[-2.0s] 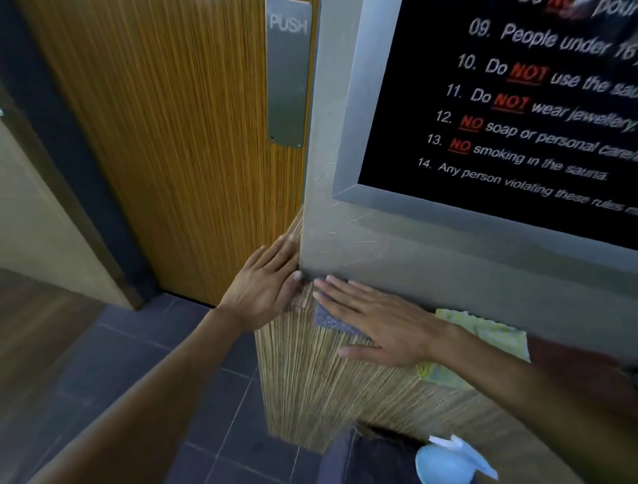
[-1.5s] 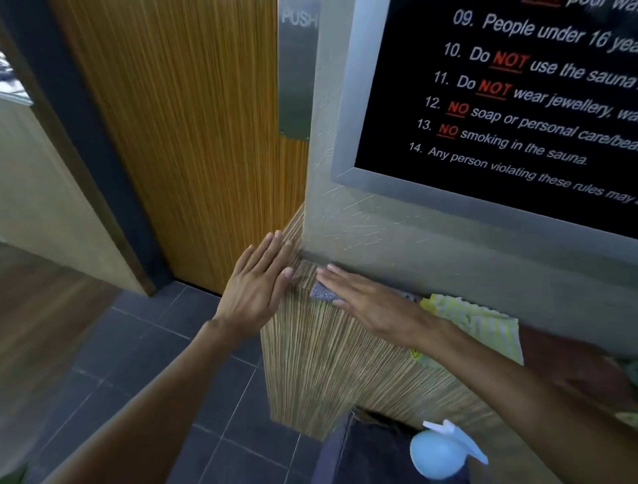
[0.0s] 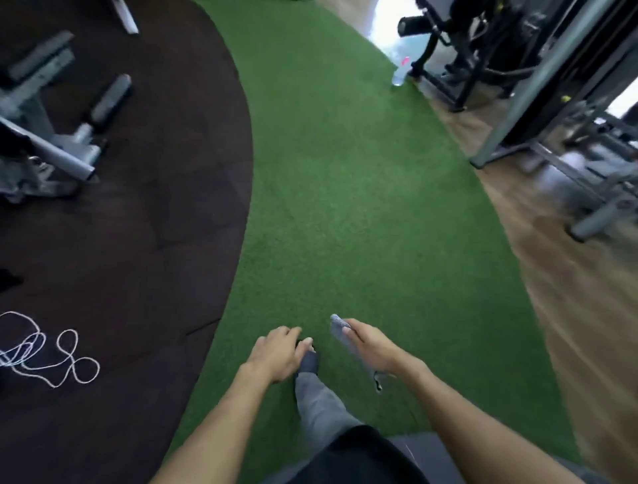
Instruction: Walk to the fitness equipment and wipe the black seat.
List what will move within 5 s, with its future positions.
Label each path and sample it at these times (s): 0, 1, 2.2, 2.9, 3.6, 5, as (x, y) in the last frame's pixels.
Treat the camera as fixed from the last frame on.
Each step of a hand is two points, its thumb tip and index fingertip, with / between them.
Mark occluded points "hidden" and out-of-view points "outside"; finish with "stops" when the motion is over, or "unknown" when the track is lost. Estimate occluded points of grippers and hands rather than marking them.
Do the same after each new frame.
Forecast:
small grey folded cloth: (349, 341) (205, 108) outside outside outside outside
left hand: (307, 334)/(297, 326) (176, 94)/(174, 105) outside outside outside (3, 52)/(0, 57)
right hand: (341, 326)/(335, 323) (194, 88)/(195, 96) outside outside outside outside

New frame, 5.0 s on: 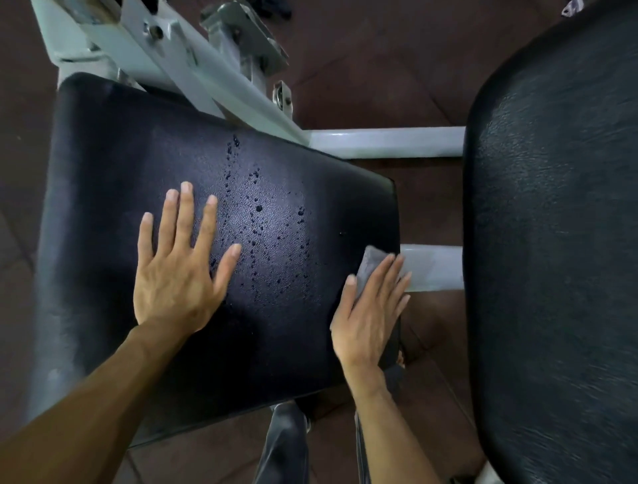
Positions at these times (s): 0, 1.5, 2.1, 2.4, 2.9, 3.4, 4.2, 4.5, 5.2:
small grey folded cloth: (369, 279) (296, 311) (316, 185) (224, 192) (309, 259) (247, 314) (154, 273) (190, 333) (192, 321)
left hand: (232, 246)/(204, 197) (216, 239)/(203, 195) (189, 219)/(157, 182) (168, 220)/(151, 183) (167, 221)/(150, 182) (166, 218)/(152, 184) (179, 293)/(148, 254) (233, 342)/(208, 307) (242, 320)/(217, 283)
right hand: (357, 270)/(394, 253) (280, 320)/(294, 278) (307, 179)/(330, 155) (208, 210)/(215, 169) (296, 264)/(315, 231) (287, 270)/(305, 233) (309, 260)/(322, 223) stops

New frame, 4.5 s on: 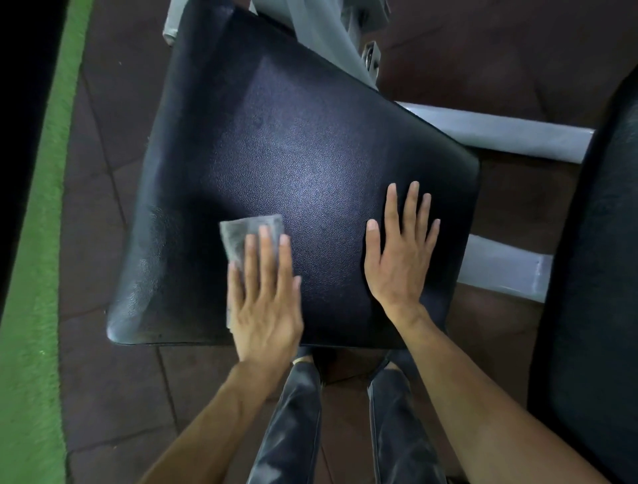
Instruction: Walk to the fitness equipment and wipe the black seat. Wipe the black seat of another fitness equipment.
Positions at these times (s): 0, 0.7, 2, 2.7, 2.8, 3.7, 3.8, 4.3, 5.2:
small grey folded cloth: (253, 261) (258, 250) (429, 196) (403, 256) (402, 258) (450, 443) outside outside outside
left hand: (291, 279)/(276, 241) (303, 260)/(289, 220) (277, 150)/(258, 111) (322, 165)/(307, 126) (322, 165)/(307, 127) (416, 473)/(413, 433) outside outside outside
right hand: (376, 221)/(399, 189) (379, 220)/(399, 188) (420, 185)/(454, 165) (373, 254)/(421, 220) (372, 256)/(420, 225) (467, 483)/(468, 435) outside outside outside

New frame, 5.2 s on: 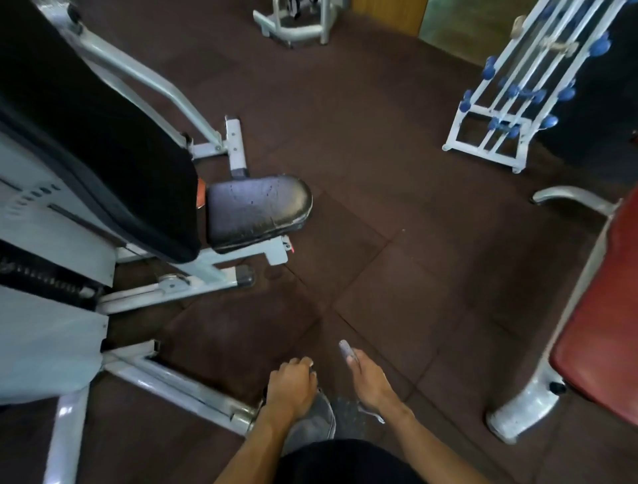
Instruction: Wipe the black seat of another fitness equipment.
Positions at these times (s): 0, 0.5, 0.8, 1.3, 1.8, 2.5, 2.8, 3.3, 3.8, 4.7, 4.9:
small grey folded cloth: (350, 357) (309, 236) (292, 193) (283, 187) (290, 197) (280, 192) (247, 194) (248, 192) (247, 219) (275, 194) (272, 197)
left hand: (314, 368)/(313, 361) (275, 229)/(274, 226) (260, 203)/(259, 200) (233, 194)/(224, 186) (228, 197)/(220, 188) (224, 196)/(220, 187) (224, 196)/(221, 189) (259, 189)/(254, 177) (259, 216)/(250, 205) (273, 186)/(263, 176) (245, 197)/(238, 187)
right hand: (349, 354)/(343, 349) (307, 228)/(303, 228) (290, 188)/(288, 186) (270, 179)/(280, 174) (282, 196)/(289, 184) (272, 190)/(278, 178) (238, 191)/(245, 181) (285, 192)/(292, 179) (285, 193)/(293, 180) (297, 187)/(302, 179) (275, 196)/(282, 184)

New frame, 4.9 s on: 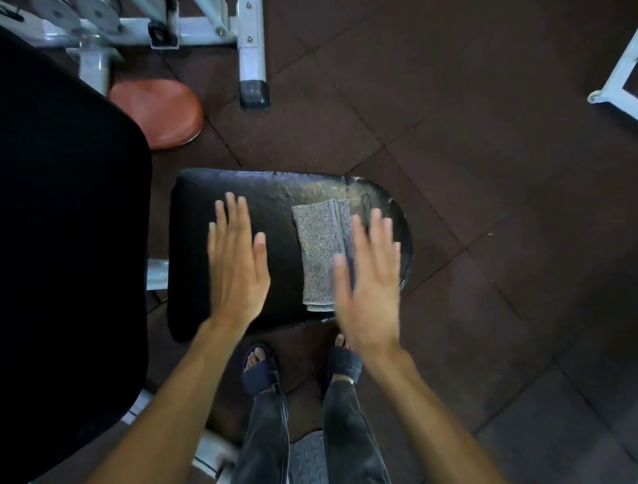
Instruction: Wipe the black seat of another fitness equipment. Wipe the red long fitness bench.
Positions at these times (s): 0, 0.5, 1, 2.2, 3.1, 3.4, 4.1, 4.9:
small grey folded cloth: (325, 253) (365, 256) (343, 238) outside outside outside outside outside
left hand: (261, 233)/(245, 199) (263, 235)/(252, 202) (262, 236)/(251, 202) outside/(604, 444) outside outside outside outside
right hand: (335, 257)/(354, 219) (352, 280)/(367, 242) (330, 269)/(339, 229) outside outside outside outside outside

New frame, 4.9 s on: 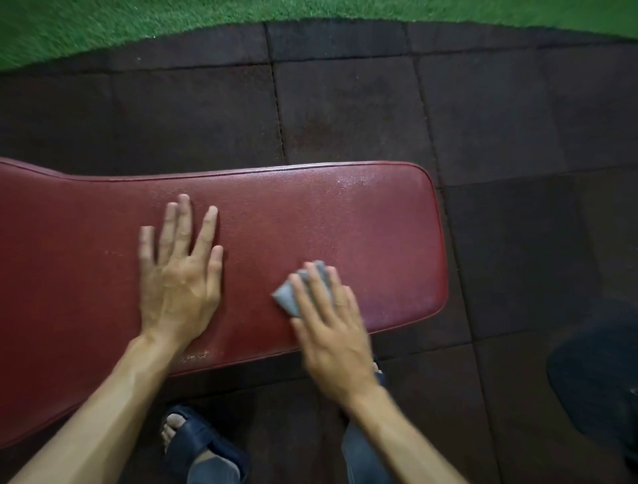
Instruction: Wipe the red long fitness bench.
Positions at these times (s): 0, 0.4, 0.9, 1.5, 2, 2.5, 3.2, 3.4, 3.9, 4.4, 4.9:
small grey folded cloth: (309, 299) (227, 226) (194, 205) (82, 214) (25, 203) outside outside outside outside outside outside
left hand: (211, 248)/(197, 206) (97, 251)/(71, 208) outside outside outside outside outside outside outside outside outside
right hand: (298, 319)/(298, 278) (210, 230)/(222, 191) (155, 213)/(178, 173) (47, 230)/(66, 186) outside/(19, 153) outside outside outside outside outside outside

